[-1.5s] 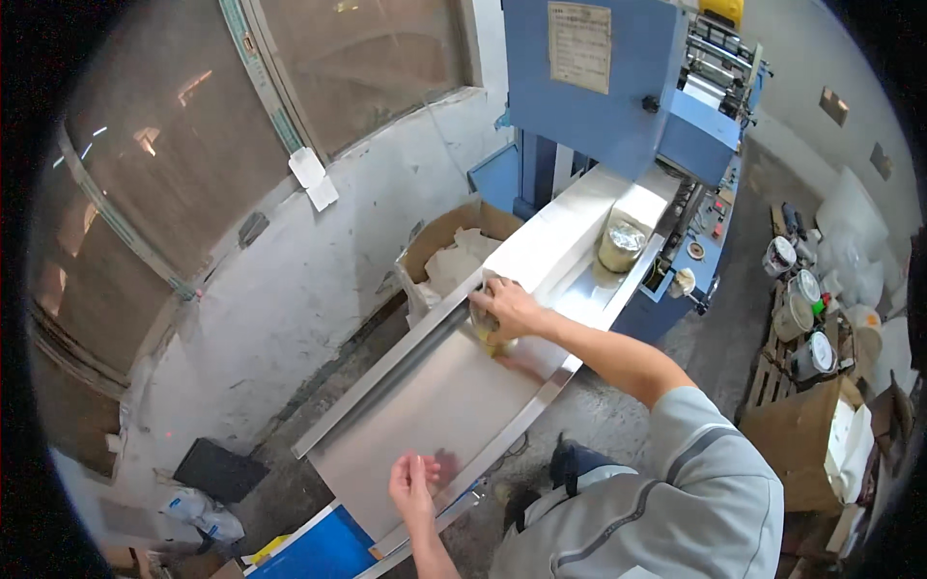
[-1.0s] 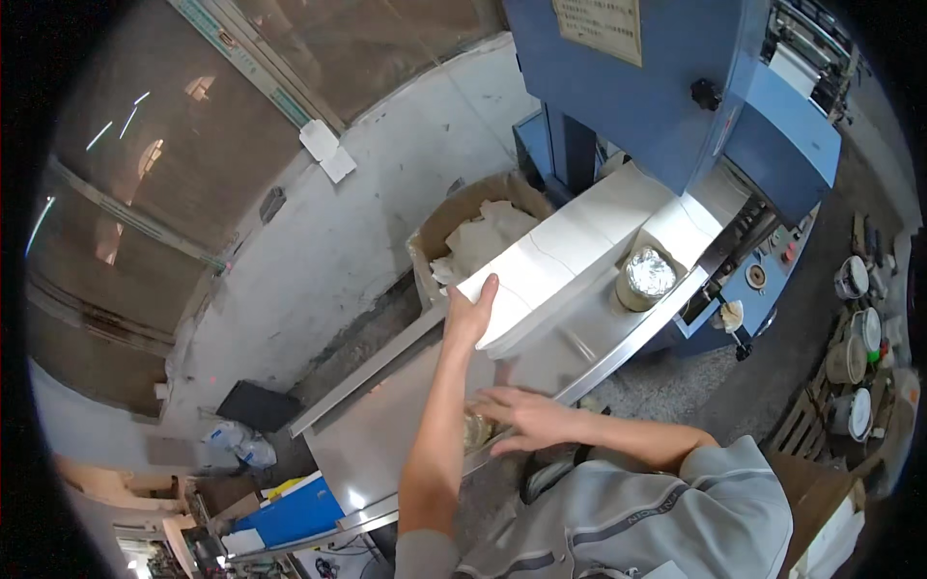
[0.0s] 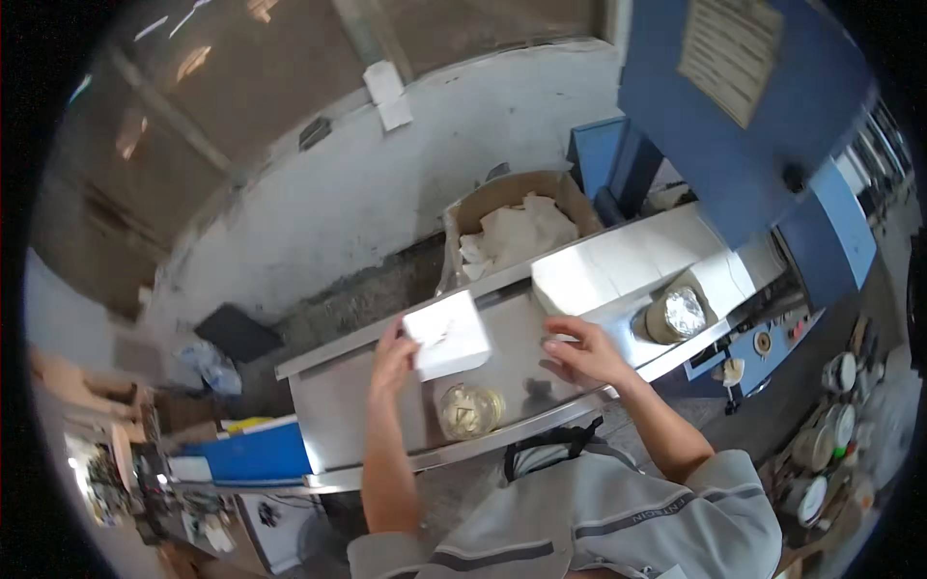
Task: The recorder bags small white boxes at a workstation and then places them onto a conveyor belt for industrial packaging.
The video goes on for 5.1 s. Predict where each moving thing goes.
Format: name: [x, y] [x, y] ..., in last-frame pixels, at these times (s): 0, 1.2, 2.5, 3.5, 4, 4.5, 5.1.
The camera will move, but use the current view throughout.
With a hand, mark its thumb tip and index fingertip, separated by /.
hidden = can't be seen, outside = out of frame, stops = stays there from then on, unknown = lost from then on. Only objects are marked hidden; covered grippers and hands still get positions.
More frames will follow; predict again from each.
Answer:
yellowish jar with foil top: [469, 410] [556, 378] [587, 364] stops
white printed paper stack: [446, 336] [319, 395] stops
white printed paper stack: [566, 284] [575, 283] [400, 386] [357, 390] stops
white printed paper stack: [613, 266] [613, 266] [613, 266] [597, 280] [507, 324] [430, 369] [387, 381]
left hand: [418, 344]/[409, 315] [593, 260]/[527, 249] [461, 376]/[453, 360] [621, 258]/[574, 232] [488, 329]/[469, 298] [487, 363]/[480, 348] [656, 233]/[605, 220]
right hand: [555, 348]/[552, 326] [589, 391]/[565, 351] [614, 301]/[606, 279] [672, 313]/[656, 288] [653, 297]/[640, 277] [657, 287]/[647, 268] [662, 306]/[648, 281]

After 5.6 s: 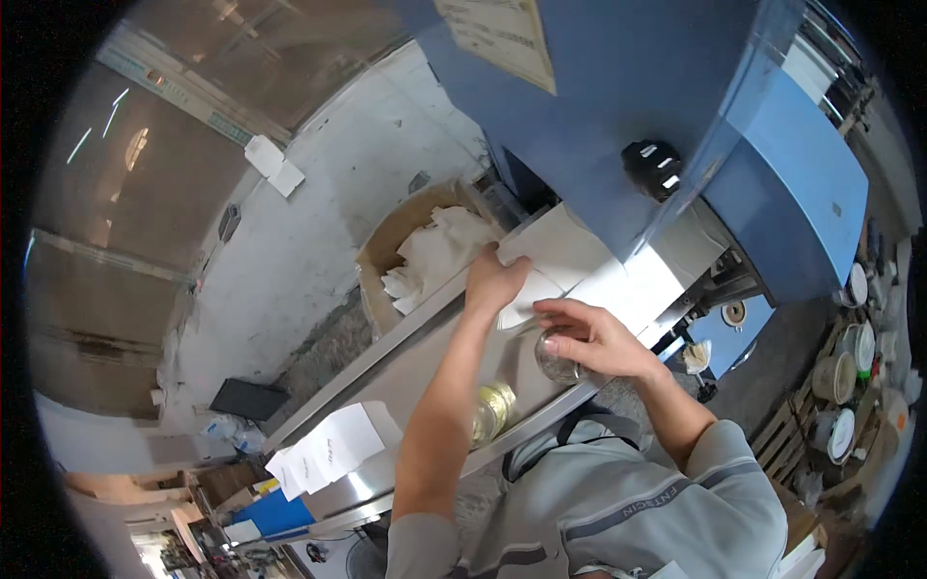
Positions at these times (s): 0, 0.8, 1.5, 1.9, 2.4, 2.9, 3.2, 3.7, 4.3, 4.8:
yellowish jar with foil top: [491, 411] [491, 411] [476, 421] [491, 400] [508, 314] [549, 259] stops
white printed paper stack: [521, 291] [384, 397] [373, 406] stops
white printed paper stack: [566, 250] [566, 250] [568, 260] [556, 264] [409, 296] [449, 362] [402, 383] [418, 368] [414, 379] [417, 382]
left hand: [526, 260]/[499, 247] [352, 408]/[328, 392] [573, 223]/[543, 229] [555, 231]/[546, 235] [378, 320]/[375, 284] [417, 372]/[410, 352] [406, 380]/[379, 350] [451, 389]/[440, 374] [450, 394]/[439, 382] [363, 381]/[349, 371]
right hand: [553, 347]/[542, 310] [517, 348]/[516, 309] [478, 453]/[455, 408] [475, 457]/[448, 415] [515, 345]/[487, 305] [550, 374]/[524, 327] [579, 389]/[540, 335] [522, 387]/[511, 329] [395, 357]/[374, 307] [396, 354]/[403, 331]

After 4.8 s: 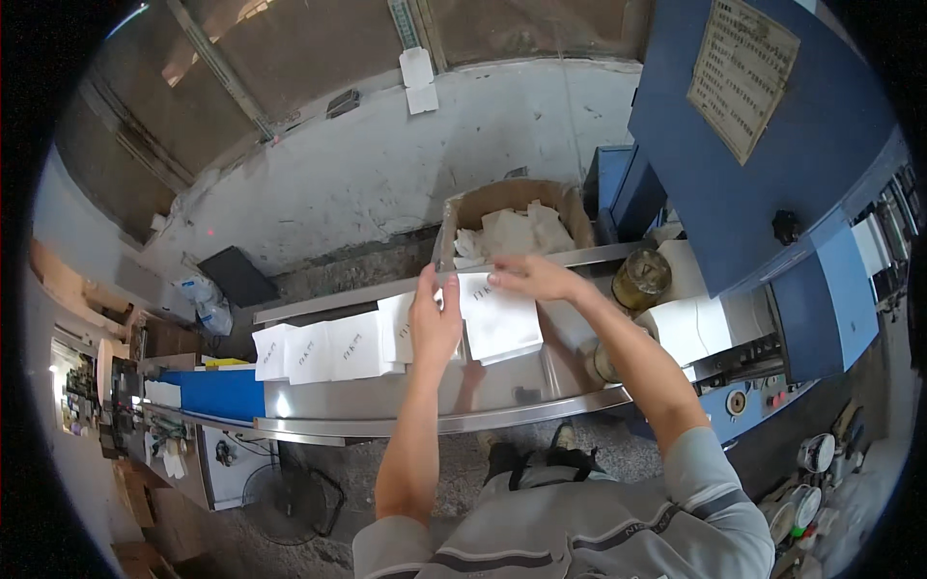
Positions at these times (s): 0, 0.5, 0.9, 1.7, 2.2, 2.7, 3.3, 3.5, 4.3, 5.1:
pale jar with foil top: [607, 360] [607, 360] [607, 360] [607, 360] [641, 360] [728, 413] [673, 400] [634, 348] [665, 340] [665, 340]
plain white paper stack: [674, 330] [674, 330] [674, 330] [674, 330] [674, 330] [682, 329] [626, 329] [517, 349] [315, 501] [190, 424]
left hand: [454, 284]/[436, 271] [471, 301]/[438, 263] [484, 310]/[449, 278] [521, 294]/[506, 271] [585, 293]/[573, 296] [683, 332]/[643, 290] [587, 333]/[556, 286] [468, 383]/[440, 322] [322, 511]/[312, 464] [205, 440]/[209, 421]
right hand: [501, 277]/[503, 265] [531, 309]/[540, 276] [526, 304]/[542, 280] [567, 358]/[582, 316] [650, 390]/[657, 340] [731, 435]/[759, 394] [674, 430]/[703, 369] [631, 379]/[655, 322] [339, 454]/[350, 441] [211, 418]/[225, 390]

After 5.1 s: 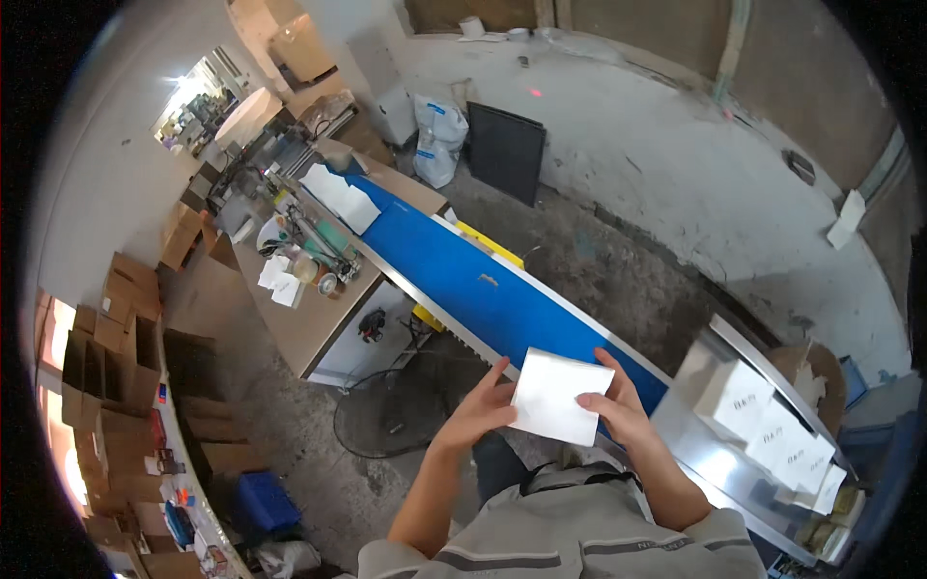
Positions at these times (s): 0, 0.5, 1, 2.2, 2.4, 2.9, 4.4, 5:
white printed paper stack: [736, 400] [736, 400] [736, 400] [736, 400] [731, 390] [728, 398] [518, 299] [518, 299]
white printed paper stack: hidden hidden hidden [833, 493] [828, 478] [861, 454] [861, 454] [843, 480]
plain white paper stack: [561, 397] [400, 228] [390, 238] hidden hidden [473, 262] stops
left hand: [519, 406]/[514, 360] [372, 329]/[372, 325] [396, 363]/[395, 359] [673, 346]/[664, 352] [677, 342]/[669, 352] [695, 374]/[687, 363] [641, 303]/[636, 295] [776, 413]/[764, 417]
right hand: [584, 398]/[599, 353] [404, 224]/[422, 221] [393, 231]/[411, 232] [841, 493]/[839, 501] [824, 478]/[823, 475] [835, 472]/[845, 466] [749, 413]/[750, 404] [846, 481]/[840, 486]

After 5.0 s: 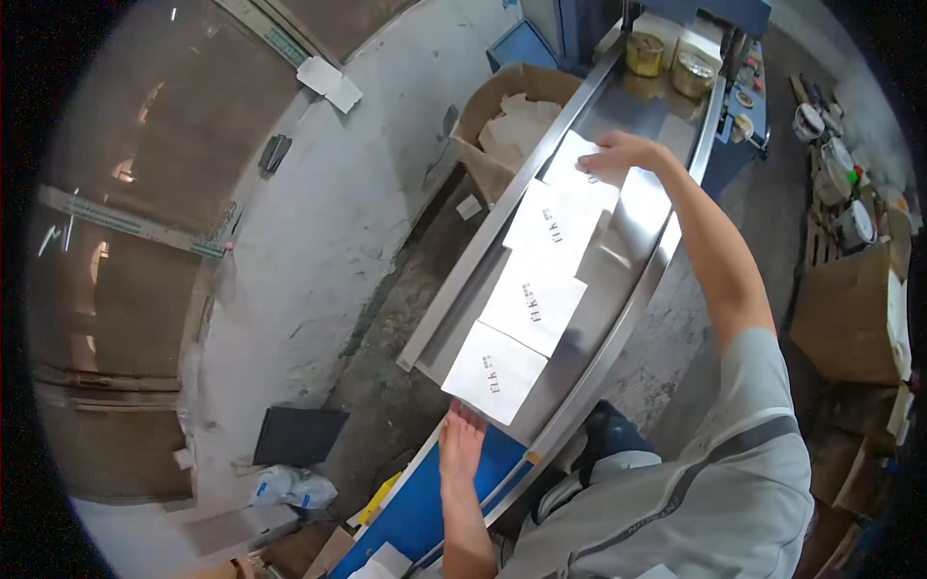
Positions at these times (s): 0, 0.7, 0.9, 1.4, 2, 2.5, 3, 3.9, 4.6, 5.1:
white printed paper stack: [494, 372] [459, 478] [445, 508] [452, 520] [517, 413] stops
white printed paper stack: [533, 303] [533, 303] [533, 303] [533, 303] [533, 303] [539, 323] [550, 323] [550, 350] stops
white printed paper stack: [553, 227] [553, 227] [553, 227] [553, 227] [553, 227] [553, 227] [553, 227] [553, 227] [553, 227] [611, 168]
white printed paper stack: [585, 172] [595, 187] [595, 187] [595, 187] [595, 187] [597, 185] [610, 136] [610, 136] [638, 80] [631, 115]
left hand: [451, 413]/[469, 393] [422, 494]/[429, 474] [417, 519]/[419, 506] [406, 532]/[414, 524] [403, 472]/[420, 450] [483, 366]/[502, 344] [523, 332]/[525, 326] [515, 348]/[500, 370] [597, 138]/[596, 156] [588, 183]/[584, 185]
right hand: [589, 156]/[601, 152] [443, 444]/[450, 419] [415, 504]/[427, 487] [423, 527]/[431, 497] [573, 265]/[570, 236] [597, 154]/[592, 154] [587, 208]/[578, 175] [574, 314]/[561, 303] [637, 67]/[630, 75] [644, 94]/[630, 79]

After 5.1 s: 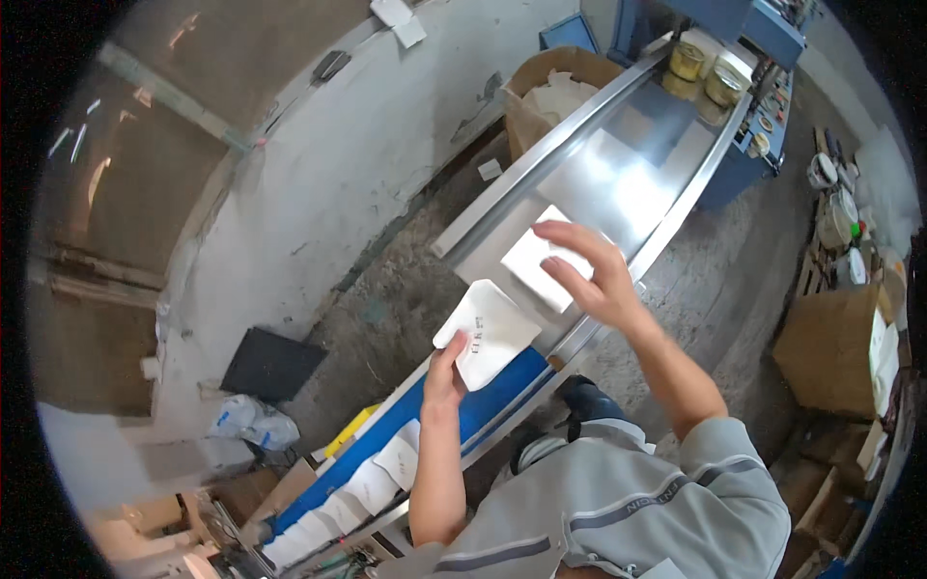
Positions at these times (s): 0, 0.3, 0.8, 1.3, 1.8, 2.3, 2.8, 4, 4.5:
white printed paper stack: [401, 455] [401, 455] [401, 455] [401, 455] [401, 455] [401, 455] [401, 455] [424, 449] [429, 448]
white printed paper stack: [488, 334] [441, 401] [462, 413] [448, 414] stops
white printed paper stack: [549, 258] [549, 258] [549, 258] [549, 258] [537, 276] [450, 371] [490, 352] [498, 368] [498, 368]
left hand: [466, 334]/[475, 322] [432, 400]/[438, 384] [455, 402]/[464, 397] [403, 370]/[394, 370] [494, 300]/[519, 297] [431, 375]/[439, 361] [489, 350]/[483, 343] [417, 399]/[423, 414] [388, 425]/[390, 436]
right hand: [552, 269]/[547, 233] [472, 343]/[471, 348] [461, 403]/[469, 386] [511, 355]/[494, 327] [548, 264]/[545, 241] [466, 320]/[466, 338] [478, 346]/[503, 333] [469, 429]/[466, 387] [462, 462]/[462, 422]

